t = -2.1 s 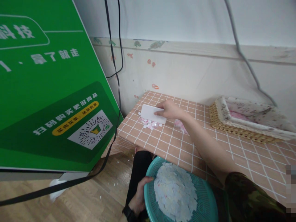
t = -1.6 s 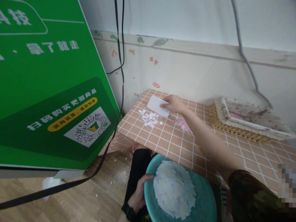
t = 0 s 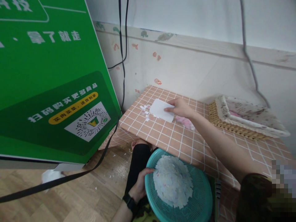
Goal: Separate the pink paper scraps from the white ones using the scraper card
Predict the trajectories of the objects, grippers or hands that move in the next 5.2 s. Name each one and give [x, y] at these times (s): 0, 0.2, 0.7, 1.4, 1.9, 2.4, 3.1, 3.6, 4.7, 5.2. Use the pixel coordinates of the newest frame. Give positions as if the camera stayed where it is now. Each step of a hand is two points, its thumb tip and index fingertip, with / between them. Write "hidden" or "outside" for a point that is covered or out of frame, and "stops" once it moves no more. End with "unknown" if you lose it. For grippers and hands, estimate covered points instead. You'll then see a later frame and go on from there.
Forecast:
white scraper card: [162, 110] [162, 110] [160, 115] [168, 121] [170, 128] [176, 127] [167, 132] [176, 131] [182, 128] [180, 131]
teal plastic basket of white scraps: [178, 187] [178, 187] [178, 187] [176, 187] [151, 178] [146, 175] [148, 173] [152, 174] stops
mixed pink and white paper scraps: [147, 112] [147, 113] [146, 113] [149, 114] [154, 115] stops
left hand: [153, 169]/[160, 171] [153, 169]/[159, 171] [153, 170]/[159, 171] [151, 169]/[158, 171] [130, 165]/[133, 165] [125, 165]/[127, 164] [127, 164]/[131, 162] [133, 164]/[136, 164] stops
right hand: [166, 110]/[166, 110] [165, 110]/[166, 111] [164, 113]/[164, 113] [172, 119]/[171, 120] [177, 126]/[176, 128] [181, 127]/[177, 126] [173, 130]/[174, 132] [182, 130]/[180, 130] [188, 127]/[185, 127] [185, 129]/[182, 130]

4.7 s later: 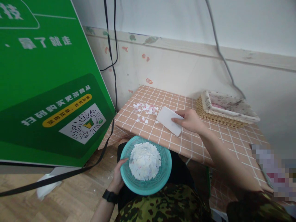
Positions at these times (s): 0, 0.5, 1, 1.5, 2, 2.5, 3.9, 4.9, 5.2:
white scraper card: [170, 121] [168, 123] [164, 130] [162, 130] [159, 122] [155, 120] [149, 112] [159, 127] [153, 133]
left hand: [128, 159]/[131, 158] [128, 159]/[131, 158] [128, 159]/[131, 158] [128, 158]/[131, 158] [128, 158]/[131, 157] [128, 158]/[131, 158] [127, 158]/[131, 157] [124, 158]/[126, 157] [121, 156]/[124, 155]
right hand: [174, 119]/[173, 119] [172, 121]/[170, 122] [170, 127]/[168, 128] [167, 129]/[165, 129] [163, 120]/[162, 120] [159, 119]/[158, 120] [154, 110]/[152, 111] [167, 129]/[163, 128] [162, 135]/[157, 132]

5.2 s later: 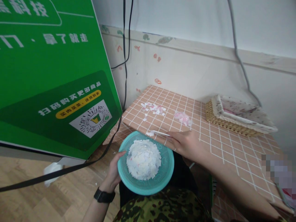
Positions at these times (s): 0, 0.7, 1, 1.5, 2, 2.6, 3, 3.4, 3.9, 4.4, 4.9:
white scraper card: [161, 134] [153, 115] [151, 119] [152, 113] [150, 107] [148, 105] [144, 104] [153, 111] [165, 114] [168, 117] [148, 127]
teal plastic basket of white scraps: [146, 163] [141, 161] [141, 161] [143, 163] [144, 164] [145, 166] [145, 166] [144, 166] [149, 169] [152, 168] [152, 168]
mixed pink and white paper scraps: [153, 109] [153, 109] [153, 109] [149, 107] [150, 109] [150, 109] [150, 109] [148, 106] [154, 108] stops
left hand: [127, 153]/[130, 152] [123, 153]/[125, 153] [124, 153]/[125, 153] [125, 153]/[128, 153] [126, 154]/[128, 154] [127, 155]/[129, 155] [127, 155]/[129, 155] [126, 155]/[128, 156] [130, 157]/[132, 158] [133, 157]/[136, 157] [133, 156]/[136, 157]
right hand: [171, 137]/[165, 133] [162, 116]/[160, 117] [161, 117]/[160, 120] [161, 112]/[160, 115] [158, 107]/[156, 107] [156, 105]/[154, 106] [152, 102]/[151, 104] [160, 107]/[159, 109] [171, 112]/[171, 114] [172, 116]/[171, 117] [154, 128]/[152, 128]

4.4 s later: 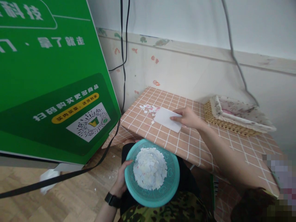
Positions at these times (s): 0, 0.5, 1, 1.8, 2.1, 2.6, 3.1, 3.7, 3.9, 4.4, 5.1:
white scraper card: [168, 120] [148, 131] [180, 128] [174, 123] [171, 124] [175, 121] [183, 119] [179, 121] [179, 121] [178, 121] [177, 119]
right hand: [172, 118]/[171, 119] [154, 131]/[151, 131] [184, 125]/[183, 126] [179, 122]/[176, 120] [175, 122]/[174, 122] [180, 119]/[178, 119] [188, 118]/[186, 117] [184, 119]/[182, 119] [184, 118]/[182, 118] [183, 119]/[182, 120] [182, 116]/[183, 118]

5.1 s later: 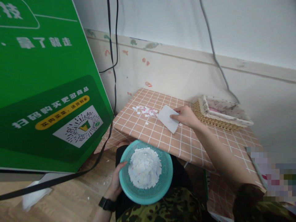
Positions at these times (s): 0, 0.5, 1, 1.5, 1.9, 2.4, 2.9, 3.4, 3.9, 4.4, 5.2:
white scraper card: [169, 118] [173, 115] [170, 116] [169, 116] [167, 119] [166, 126] [168, 126] [167, 125] [167, 125] [167, 125] [165, 126]
right hand: [173, 115]/[174, 117] [177, 113]/[177, 114] [174, 113]/[173, 114] [173, 113]/[172, 114] [171, 116]/[168, 116] [171, 123]/[169, 123] [173, 124]/[171, 125] [172, 124]/[170, 125] [172, 123]/[170, 124] [172, 124]/[171, 126] [169, 125]/[169, 127]

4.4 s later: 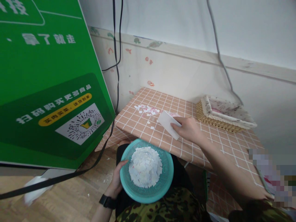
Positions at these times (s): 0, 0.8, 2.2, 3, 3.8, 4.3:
white scraper card: [169, 125] [167, 125] [153, 132] [142, 121] [180, 117] [174, 102]
teal plastic basket of white scraps: [147, 171] [147, 171] [141, 165] stops
left hand: [129, 161]/[131, 162] [129, 161]/[131, 162] [123, 157]/[125, 156] [124, 158]/[127, 157] [126, 157]/[129, 156] [127, 157]/[130, 154]
right hand: [174, 124]/[173, 126] [171, 125]/[171, 127] [162, 137]/[159, 139] [147, 124]/[145, 124] [185, 115]/[183, 114] [178, 102]/[175, 103]

